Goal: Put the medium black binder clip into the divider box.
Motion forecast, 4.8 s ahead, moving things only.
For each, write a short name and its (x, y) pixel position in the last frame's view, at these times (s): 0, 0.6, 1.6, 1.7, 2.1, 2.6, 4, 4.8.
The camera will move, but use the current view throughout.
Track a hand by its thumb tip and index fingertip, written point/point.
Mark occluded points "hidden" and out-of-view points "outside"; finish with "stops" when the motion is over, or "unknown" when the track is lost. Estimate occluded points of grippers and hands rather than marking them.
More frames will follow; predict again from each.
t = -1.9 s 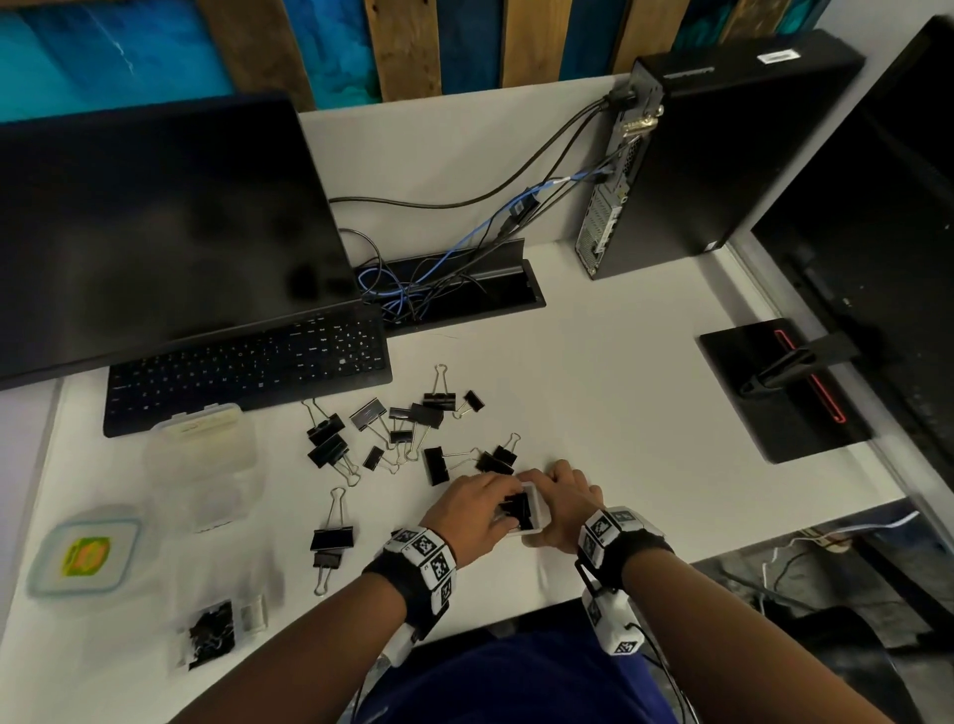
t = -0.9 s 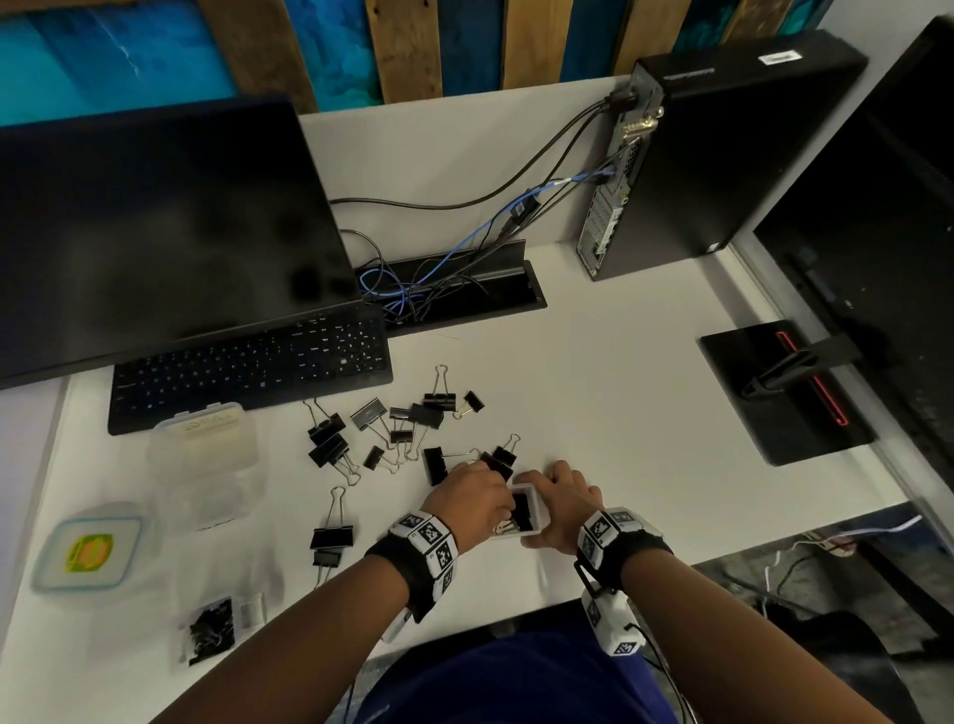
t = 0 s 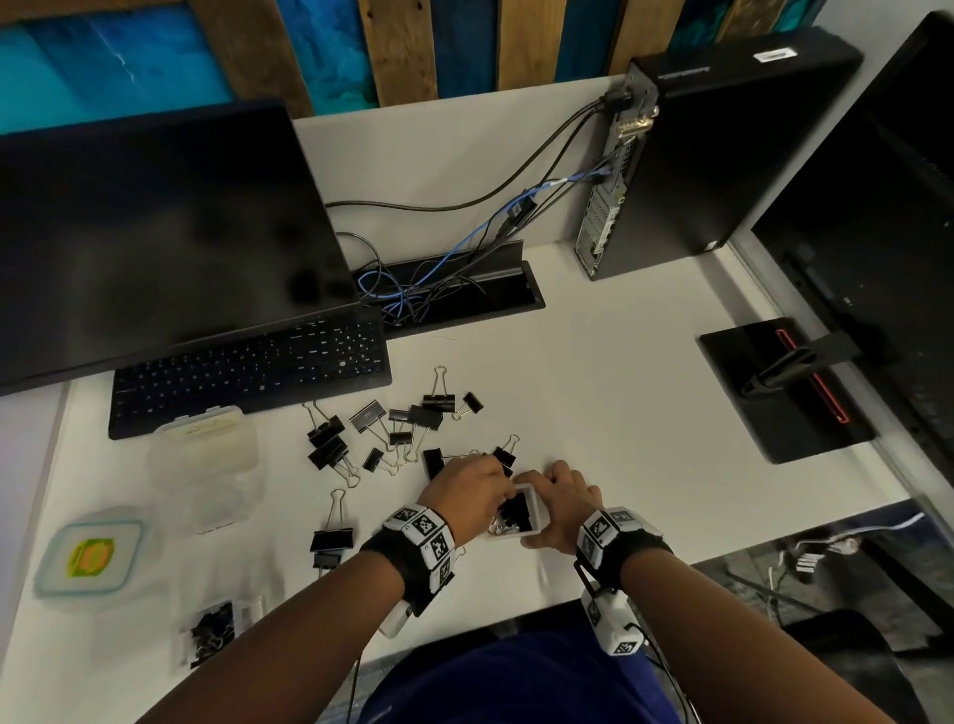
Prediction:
small black binder clip: (373, 460) (370, 458) (496, 485) (509, 487) hidden hidden hidden hidden
small black binder clip: (400, 439) (400, 439) (400, 439) (400, 439) (400, 439) (400, 439) (394, 437) (498, 485)
left hand: (497, 497)/(508, 495) (425, 460)/(435, 454) (458, 475)/(477, 451) (492, 492)/(516, 472) (498, 496)/(529, 479) (505, 500)/(513, 491) (384, 482)/(394, 440) (497, 500)/(507, 465)

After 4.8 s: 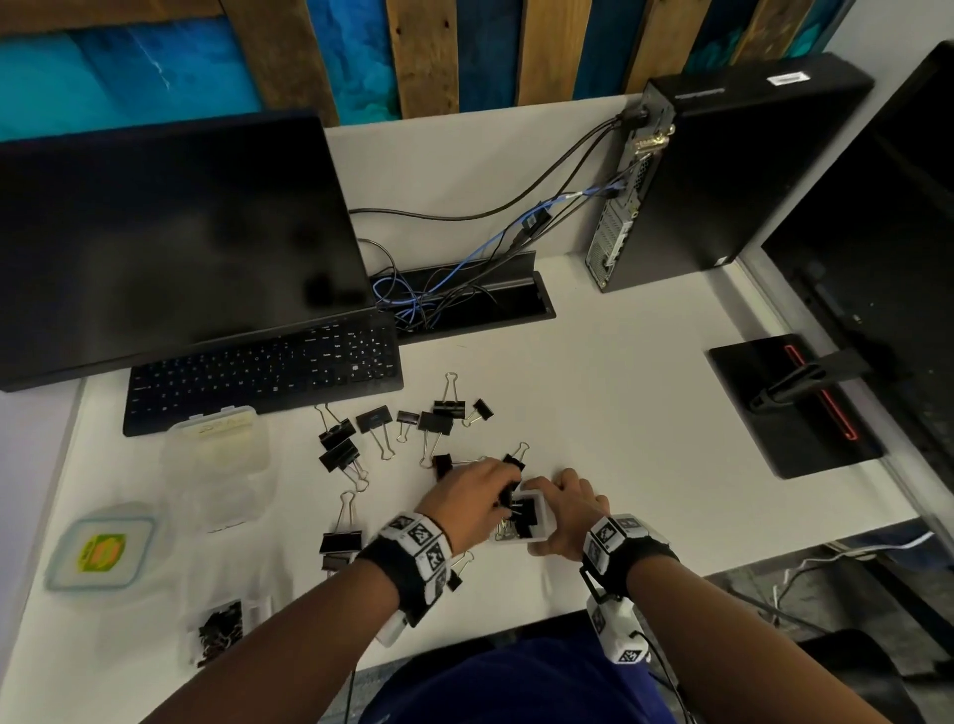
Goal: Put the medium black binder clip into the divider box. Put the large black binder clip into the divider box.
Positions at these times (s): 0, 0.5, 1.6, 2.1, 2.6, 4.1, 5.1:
small clear plastic box: (520, 517) (524, 517) (521, 518) (416, 507) (214, 557) hidden (226, 571)
small clear plastic box: (228, 503) (228, 503) (228, 503) (228, 503) (228, 503) (306, 473) (520, 520)
left hand: (507, 507)/(517, 472) (520, 522)/(519, 493) (509, 549)/(508, 477) (408, 541)/(398, 473) (207, 589)/(209, 518) (264, 507)/(254, 457) (380, 532)/(389, 527)
right hand: (528, 547)/(524, 488) (528, 547)/(523, 487) (532, 547)/(524, 497) (446, 531)/(424, 482) (324, 519)/(316, 502) (306, 495)/(323, 473) (547, 556)/(533, 495)

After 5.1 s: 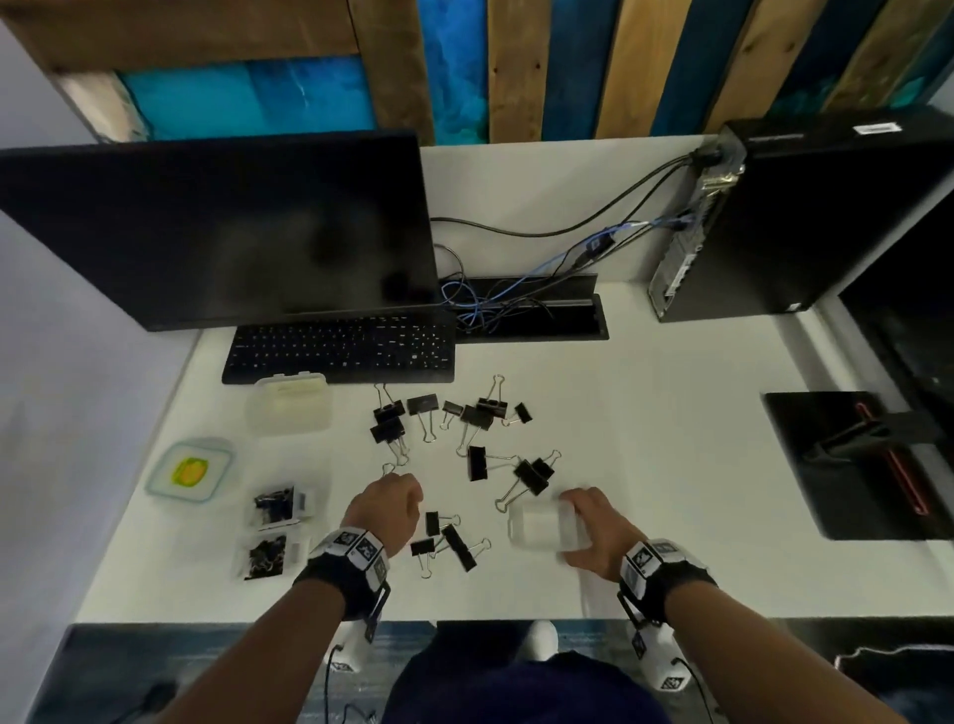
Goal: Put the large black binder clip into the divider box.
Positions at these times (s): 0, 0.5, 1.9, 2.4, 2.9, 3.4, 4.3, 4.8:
medium black binder clip: (422, 548) (436, 529) (503, 494) (556, 523) stops
medium black binder clip: (432, 524) (432, 524) hidden hidden (447, 506) hidden hidden hidden
left hand: (412, 500)/(420, 498) (429, 517)/(429, 501) (493, 492)/(510, 483) (504, 503)/(510, 500) (438, 519)/(454, 488) (427, 485)/(427, 488) (545, 510)/(565, 489) (530, 533)/(540, 526)

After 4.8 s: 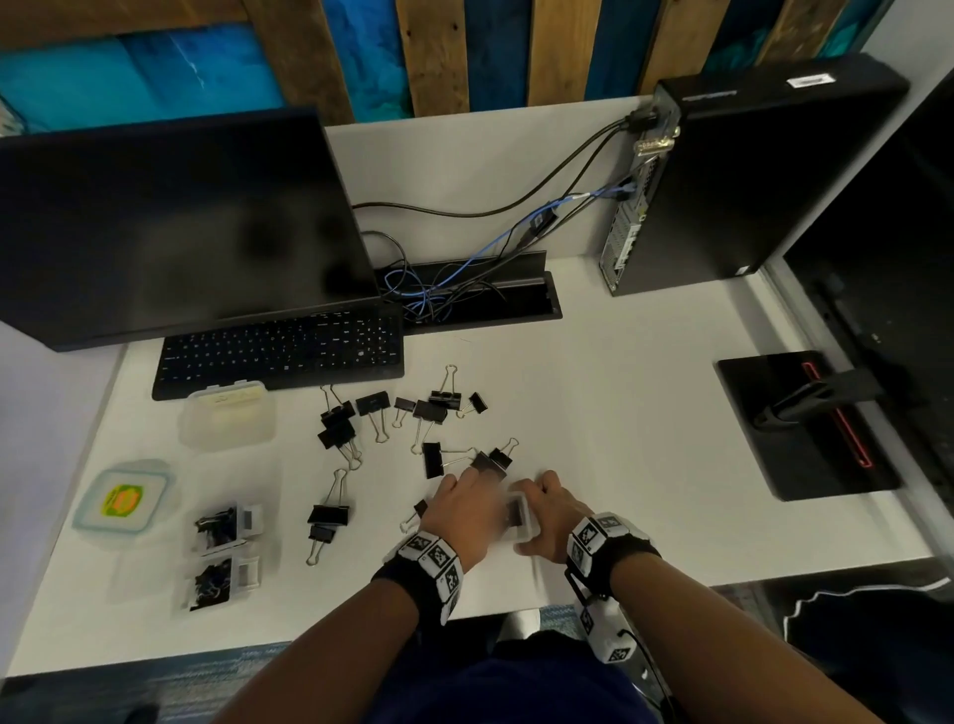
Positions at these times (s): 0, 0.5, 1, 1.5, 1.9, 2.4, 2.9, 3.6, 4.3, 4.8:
medium black binder clip: (427, 561) (427, 561) (427, 561) (427, 561) (439, 548) (432, 542) (440, 522) (497, 527) (497, 527) hidden
medium black binder clip: (420, 508) (420, 508) (420, 508) (420, 508) (420, 508) (420, 508) (420, 508) (419, 502) (418, 497) (491, 504)
left hand: (486, 529)/(497, 520) (492, 514)/(495, 494) (505, 511)/(491, 503) (409, 558)/(428, 533) (450, 553)/(444, 523) (408, 556)/(431, 537) (446, 535)/(439, 510) (464, 486)/(464, 481) (416, 508)/(422, 480) (484, 511)/(495, 484)

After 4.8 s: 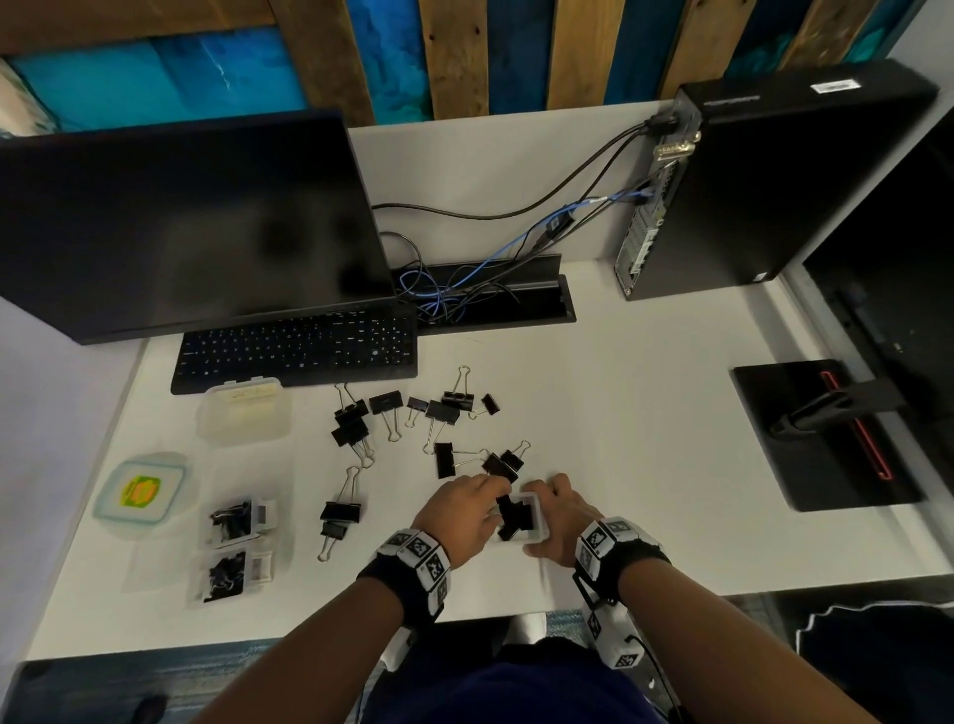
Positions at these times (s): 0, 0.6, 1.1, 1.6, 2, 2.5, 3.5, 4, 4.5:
left hand: (496, 512)/(508, 486) (506, 512)/(511, 500) (506, 518)/(501, 517) (503, 519)/(493, 508) (504, 517)/(500, 507) (495, 524)/(499, 512) (502, 515)/(523, 495) (515, 503)/(511, 495) (509, 509)/(521, 489)

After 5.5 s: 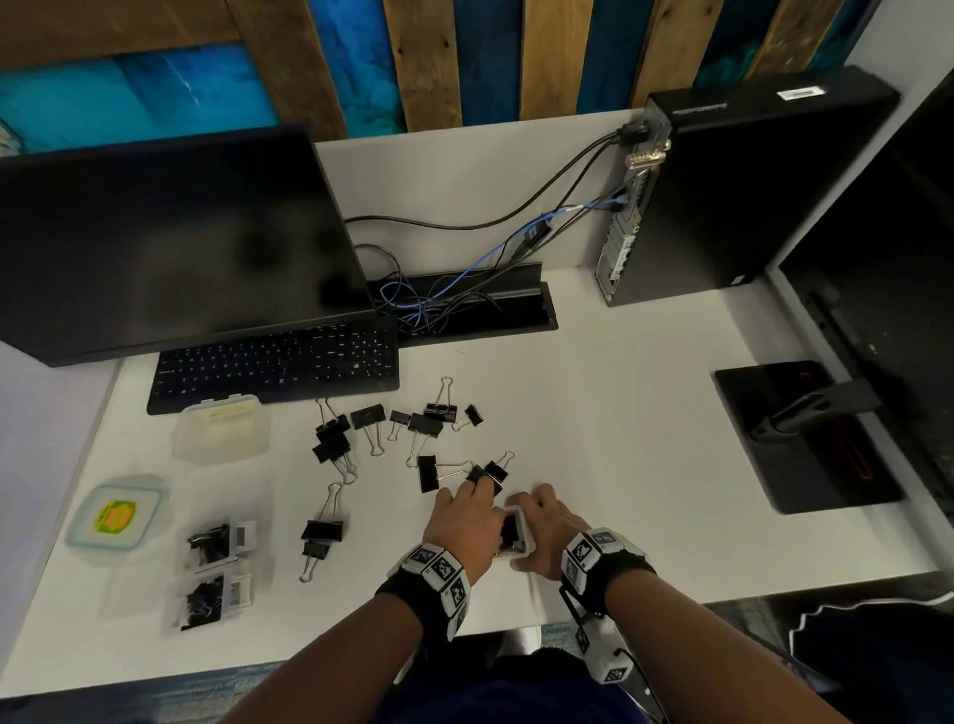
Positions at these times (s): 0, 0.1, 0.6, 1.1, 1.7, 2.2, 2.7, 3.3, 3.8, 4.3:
medium black binder clip: (474, 415) (474, 415) (474, 415) (474, 415) (474, 415) (474, 415) (474, 415) (470, 407) (495, 441) hidden
left hand: (492, 529)/(490, 516) (491, 532)/(489, 517) (483, 522)/(487, 519) (496, 533)/(489, 532) (505, 554)/(498, 543) (474, 544)/(476, 543) (446, 489)/(448, 492) (469, 432)/(485, 401) (499, 454)/(508, 432) (488, 515)/(498, 490)

